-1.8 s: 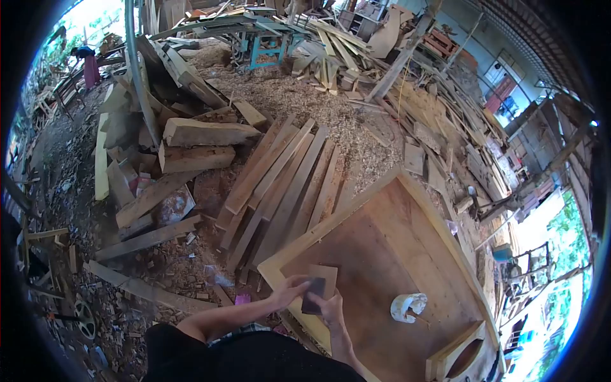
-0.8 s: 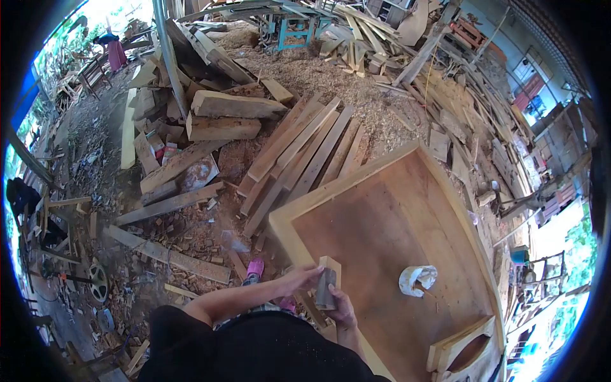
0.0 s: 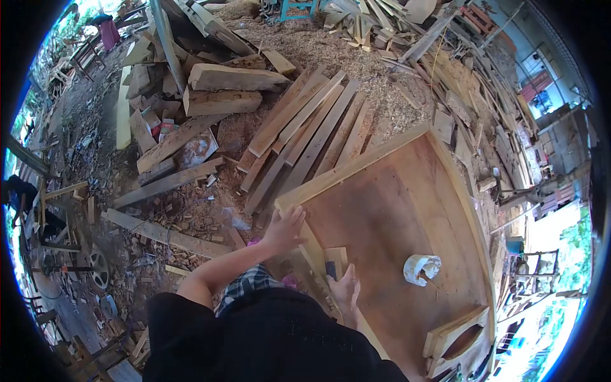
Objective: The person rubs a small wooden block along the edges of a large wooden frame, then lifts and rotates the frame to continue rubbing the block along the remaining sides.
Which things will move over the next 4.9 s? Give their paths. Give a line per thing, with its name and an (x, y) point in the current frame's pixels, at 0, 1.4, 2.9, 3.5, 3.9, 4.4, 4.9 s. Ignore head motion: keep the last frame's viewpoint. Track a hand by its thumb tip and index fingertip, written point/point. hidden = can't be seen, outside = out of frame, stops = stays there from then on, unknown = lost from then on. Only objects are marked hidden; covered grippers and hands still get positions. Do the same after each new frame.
small wooden sanding block with sandpaper: (335, 266) (330, 261) (281, 187) (308, 229) (308, 227) (303, 229) (293, 216)
left hand: (305, 242)/(302, 213) (283, 225)/(281, 218) (279, 155)/(282, 157) (287, 202)/(284, 195) (284, 197)/(286, 197) (277, 197)/(279, 199) (275, 198)/(276, 199)
right hand: (328, 277)/(346, 270) (326, 272)/(342, 265) (283, 200)/(288, 185) (302, 239)/(317, 235) (305, 240)/(317, 235) (300, 240)/(315, 236) (295, 223)/(305, 213)

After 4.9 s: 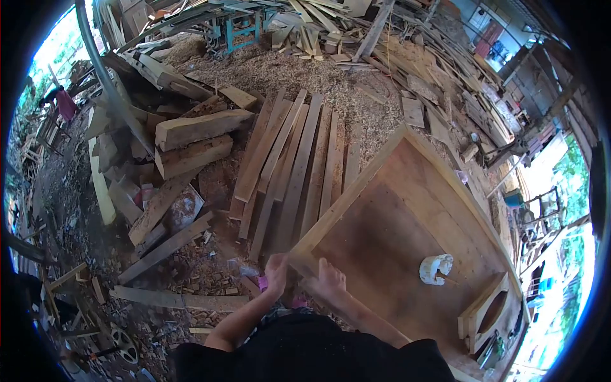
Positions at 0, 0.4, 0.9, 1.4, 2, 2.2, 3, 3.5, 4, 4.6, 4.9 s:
small wooden sanding block with sandpaper: (307, 269) (303, 253) (306, 255) (311, 238) (308, 269) (285, 244) (302, 267) (304, 266) (306, 261) (286, 241) (300, 255)
left hand: (284, 255)/(285, 256) (284, 253)/(284, 256) (285, 256)/(284, 257) (286, 255)/(287, 257) (281, 259)/(285, 256) (275, 259)/(283, 256) (280, 255)/(295, 257) stops
right hand: (312, 276)/(318, 264) (298, 263)/(313, 252) (309, 265)/(318, 254) (310, 251)/(320, 240) (309, 275)/(316, 262) (288, 256)/(296, 244) (304, 274)/(312, 263) (302, 269)/(309, 258) (301, 267)/(309, 258) (288, 253)/(296, 245) (300, 264)/(306, 257)

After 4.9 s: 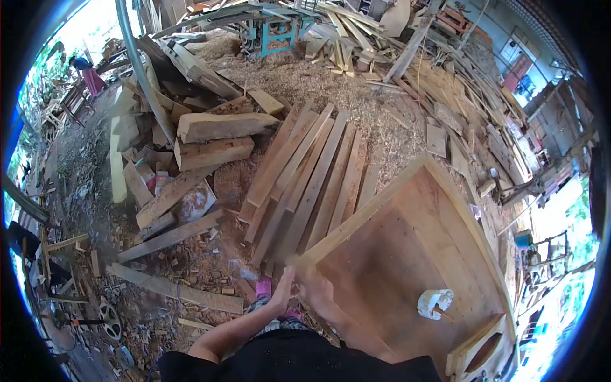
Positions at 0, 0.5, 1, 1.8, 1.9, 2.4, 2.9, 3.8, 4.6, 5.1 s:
small wooden sanding block with sandpaper: (301, 269) (294, 261) (294, 262) (320, 281) (325, 287) (313, 280) (306, 280) (324, 298) (325, 300) (301, 258)
left hand: (289, 269)/(295, 270) (291, 271)/(297, 267) (289, 272)/(300, 272) (283, 271)/(291, 271) (283, 272)/(294, 273) (279, 271)/(291, 272) (274, 267)/(292, 271) (302, 270)/(291, 263) (348, 304)/(342, 296) (306, 238)/(297, 245)
right hand: (298, 278)/(306, 272) (297, 274)/(301, 265) (297, 271)/(302, 261) (317, 288)/(329, 279) (322, 297)/(333, 287) (308, 284)/(321, 273) (301, 285)/(313, 275) (322, 311)/(335, 302) (319, 308)/(331, 295) (300, 267)/(309, 255)

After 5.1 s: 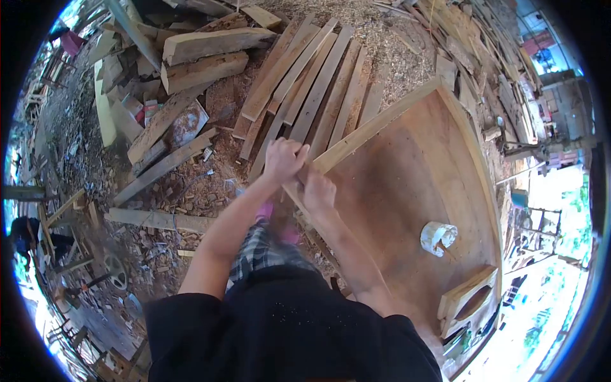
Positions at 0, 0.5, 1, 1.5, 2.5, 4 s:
small wooden sanding block with sandpaper: (302, 172) (305, 175) (350, 224) (347, 233) (343, 236) (296, 185)
left hand: (308, 148)/(297, 156) (313, 152)/(300, 159) (304, 189)/(302, 168) (309, 188)/(305, 166) (290, 182)/(284, 182) (280, 200)/(282, 194)
right hand: (301, 182)/(311, 168) (306, 187)/(314, 174) (347, 238)/(361, 235) (343, 246)/(357, 244) (339, 250)/(353, 244) (297, 197)/(309, 187)

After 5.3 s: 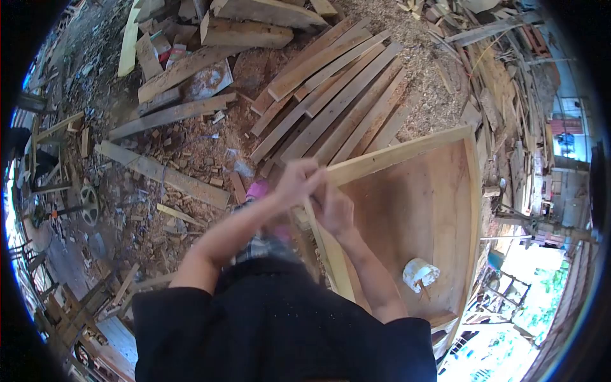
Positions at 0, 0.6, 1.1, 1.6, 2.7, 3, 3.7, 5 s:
small wooden sanding block with sandpaper: (318, 190) (309, 171) (316, 177) (318, 186) (327, 205) (322, 191) (333, 208) (331, 213)
left hand: (326, 169)/(315, 178) (309, 144)/(299, 156) (316, 151)/(306, 161) (316, 160)/(309, 170) (331, 184)/(321, 189) (322, 162)/(313, 171) (347, 196)/(334, 194) (338, 196)/(326, 199)
right hand: (312, 200)/(324, 182) (303, 180)/(315, 167) (311, 190)/(322, 178) (313, 195)/(324, 179) (322, 216)/(334, 202) (317, 198)/(328, 183) (326, 211)/(335, 199) (325, 212)/(330, 202)

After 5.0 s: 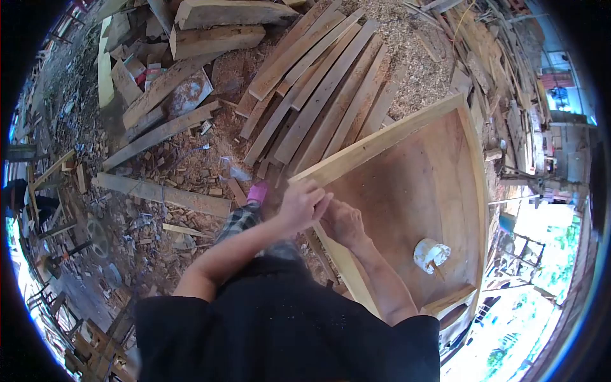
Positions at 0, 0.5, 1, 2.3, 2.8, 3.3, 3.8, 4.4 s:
small wooden sanding block with sandpaper: (326, 213) (322, 208) (313, 201) (340, 231) (340, 231) (341, 230) (344, 232) (320, 202)
left hand: (329, 196)/(318, 201) (326, 188)/(315, 196) (319, 181)/(308, 188) (285, 171)/(281, 173) (311, 186)/(295, 168) (312, 183)/(304, 170) (281, 176)/(276, 177) (334, 179)/(318, 185)
right hand: (320, 212)/(324, 201) (318, 213)/(324, 202) (314, 206)/(316, 188) (340, 245)/(352, 240) (341, 247)/(352, 241) (342, 247)/(352, 241) (343, 248)/(355, 242) (317, 205)/(325, 191)

